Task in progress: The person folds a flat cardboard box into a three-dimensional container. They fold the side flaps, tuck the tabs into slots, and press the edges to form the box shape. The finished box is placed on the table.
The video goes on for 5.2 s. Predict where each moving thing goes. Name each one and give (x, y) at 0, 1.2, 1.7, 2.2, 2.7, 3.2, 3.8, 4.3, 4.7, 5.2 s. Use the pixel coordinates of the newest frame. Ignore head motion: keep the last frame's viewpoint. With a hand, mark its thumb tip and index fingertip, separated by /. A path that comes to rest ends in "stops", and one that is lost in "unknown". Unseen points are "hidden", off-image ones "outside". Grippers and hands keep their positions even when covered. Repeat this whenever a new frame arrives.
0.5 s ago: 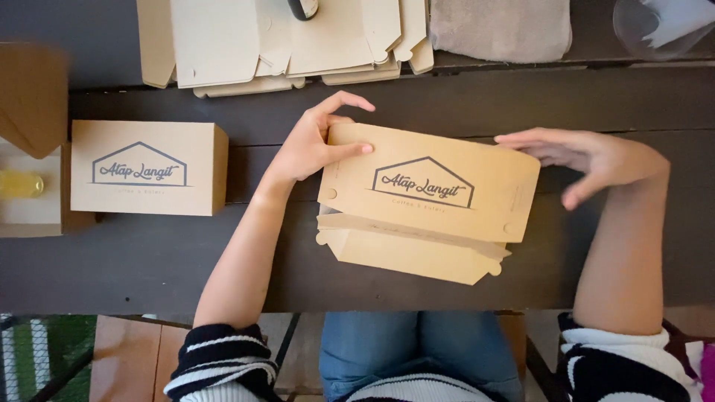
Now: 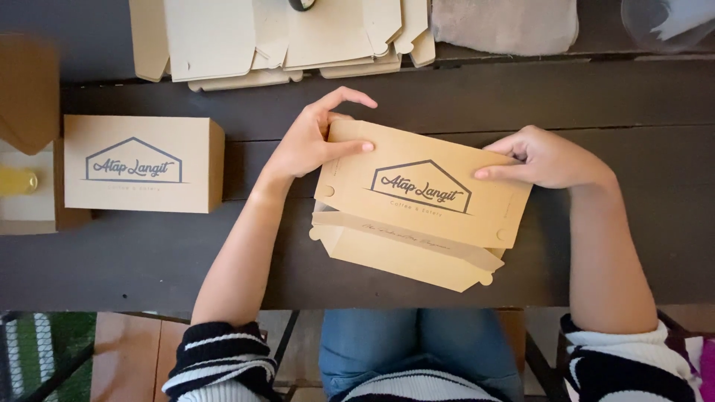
flat brown cardboard box blank with logo: (418, 201) (379, 224) stops
left hand: (373, 146)/(372, 110) (432, 229)/(410, 180) (430, 229)/(410, 181) (430, 230)/(410, 182) (431, 231)/(411, 183) (431, 230)/(411, 183) (430, 232)/(411, 183) (430, 231)/(411, 183) (431, 231)/(411, 184) (405, 226)/(374, 185)
right hand: (480, 178)/(463, 175) (442, 245)/(463, 236) (424, 190)/(442, 190) (403, 143)/(419, 144) (440, 215)/(458, 213) (452, 239)/(467, 244) (404, 139)/(420, 140) (432, 204)/(448, 206) (456, 254)/(471, 262) (463, 269)/(471, 259)

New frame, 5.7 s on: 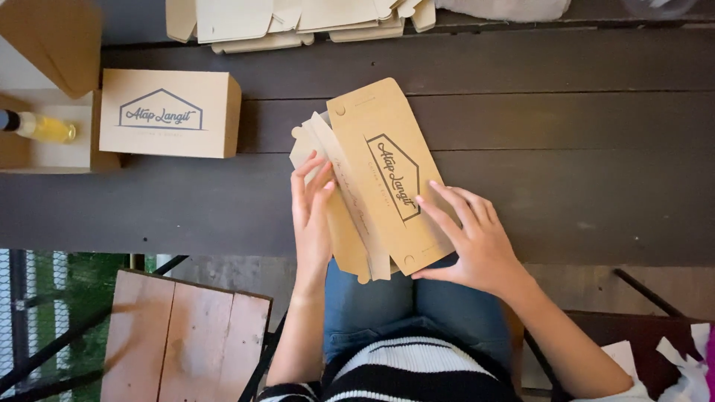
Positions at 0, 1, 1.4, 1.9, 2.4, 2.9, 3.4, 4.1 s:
flat brown cardboard box blank with logo: (374, 182) (405, 136) (406, 135) (404, 136) (406, 134) (411, 123) stops
left hand: (328, 183)/(323, 158) (390, 193)/(387, 165) (387, 185)/(384, 163) (411, 254)/(391, 192) (383, 233)/(390, 229) (379, 216)/(384, 215) (382, 200)/(373, 191) (381, 185)/(383, 161)
right hand: (416, 274)/(416, 198) (461, 77)/(460, 69) (455, 131)/(471, 67) (464, 132)/(518, 57) (452, 228)/(446, 222) (449, 212)/(445, 209) (445, 191)/(459, 185) (400, 211)/(390, 187)

